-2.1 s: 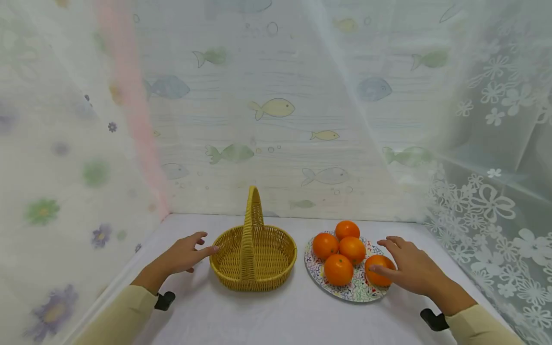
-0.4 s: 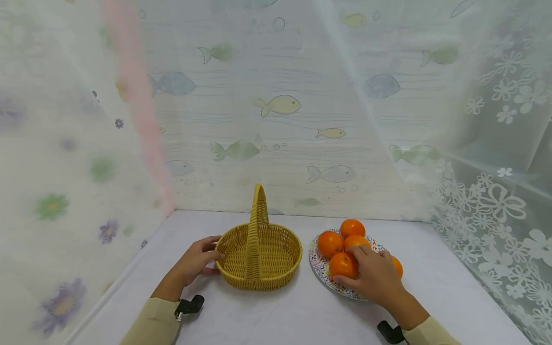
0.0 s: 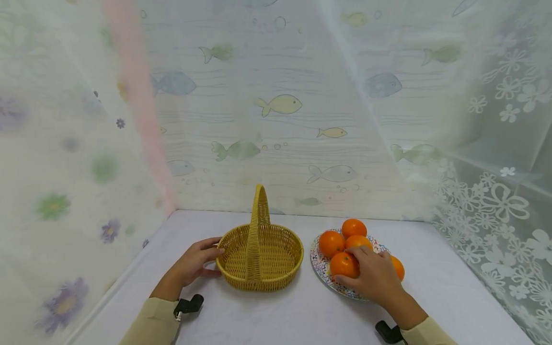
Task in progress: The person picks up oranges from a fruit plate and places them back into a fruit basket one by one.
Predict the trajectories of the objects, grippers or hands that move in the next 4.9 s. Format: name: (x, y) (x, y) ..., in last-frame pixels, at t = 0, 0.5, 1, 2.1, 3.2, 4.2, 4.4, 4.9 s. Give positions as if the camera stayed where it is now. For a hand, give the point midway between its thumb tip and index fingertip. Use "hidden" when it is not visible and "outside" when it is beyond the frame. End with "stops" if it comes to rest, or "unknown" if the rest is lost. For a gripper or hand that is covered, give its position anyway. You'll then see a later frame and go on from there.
orange: (344, 267) (340, 260) (330, 249) (289, 249) (280, 260) (276, 262) stops
right hand: (337, 264) (334, 258) (323, 247) (285, 245) (275, 256) (276, 255) (277, 254) (292, 241)

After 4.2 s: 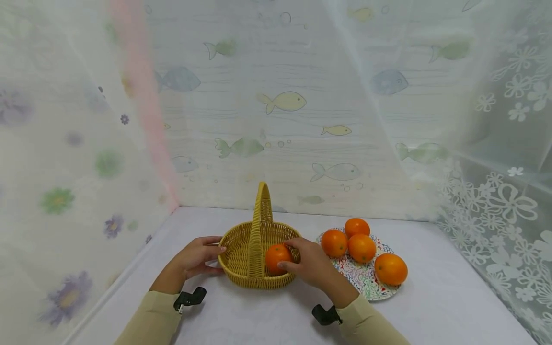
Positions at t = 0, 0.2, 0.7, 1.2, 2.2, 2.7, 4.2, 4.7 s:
orange: (279, 260) (277, 260) (283, 270) stops
orange: (334, 243) (334, 243) (334, 243) (334, 243) (335, 243) (331, 244) (328, 234) (328, 234)
right hand: (278, 253) (280, 252) (294, 238) (314, 230) (329, 241) (324, 242) (323, 230) (322, 228)

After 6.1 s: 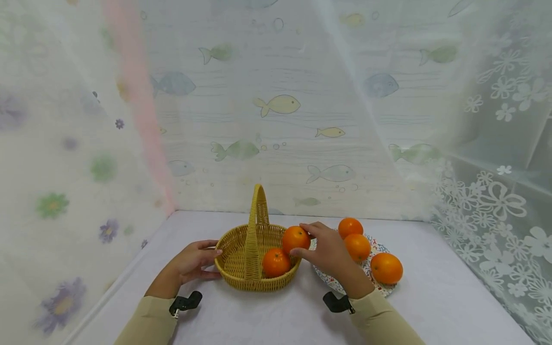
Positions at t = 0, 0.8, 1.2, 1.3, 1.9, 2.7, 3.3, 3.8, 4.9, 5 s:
orange: (296, 241) (290, 246) (284, 252) (283, 253) (277, 259) (277, 263) stops
right hand: (293, 239) (286, 244) (281, 250) (280, 252) (275, 257) (276, 259) (279, 258) (289, 251) (319, 236) (322, 235)

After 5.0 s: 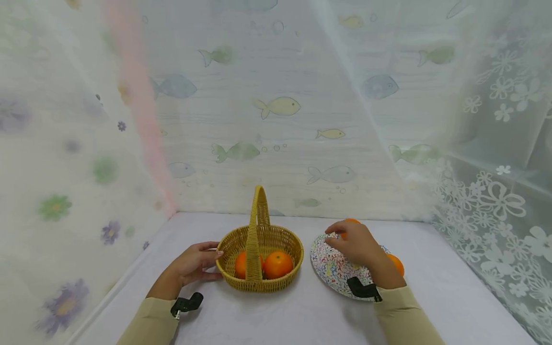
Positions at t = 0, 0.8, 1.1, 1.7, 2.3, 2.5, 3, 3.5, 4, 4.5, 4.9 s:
orange: hidden (356, 247) (356, 247) (357, 248) (352, 249) (351, 252) (351, 253) (349, 249) (346, 244) (329, 233) (319, 229)
right hand: (323, 236) (347, 240) (349, 244) (350, 246) (349, 249) (347, 253) (346, 255) (344, 251) (339, 242) (325, 232) (314, 229)

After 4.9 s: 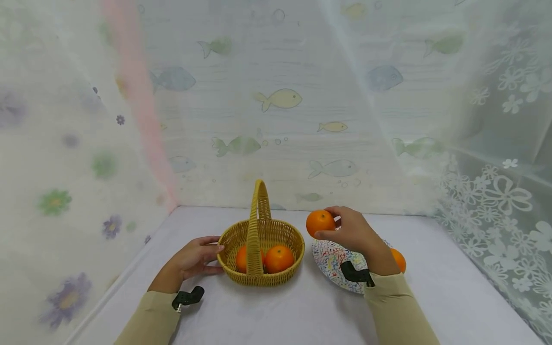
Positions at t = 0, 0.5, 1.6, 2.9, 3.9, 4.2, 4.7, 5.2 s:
orange: (320, 224) (305, 225) (293, 236) (287, 246) (285, 252) stops
right hand: (316, 224) (302, 223) (290, 233) (284, 244) (283, 250) (283, 249) (284, 247) (295, 237)

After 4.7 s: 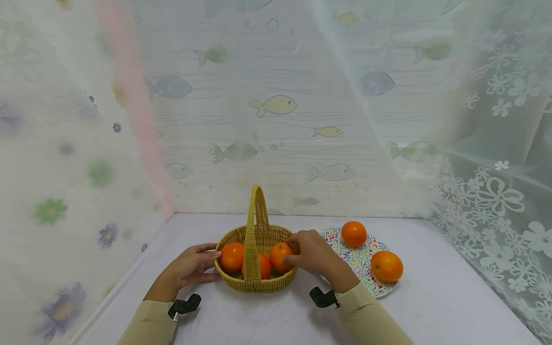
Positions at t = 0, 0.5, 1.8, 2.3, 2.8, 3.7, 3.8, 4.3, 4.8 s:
orange: (354, 234) (354, 234) (354, 234) (354, 234) (353, 233) (352, 232) (352, 232) (350, 234) (344, 241)
right hand: (282, 251) (292, 241) (325, 227) (337, 225) (349, 225) (349, 232) (348, 232) (345, 233) (339, 239)

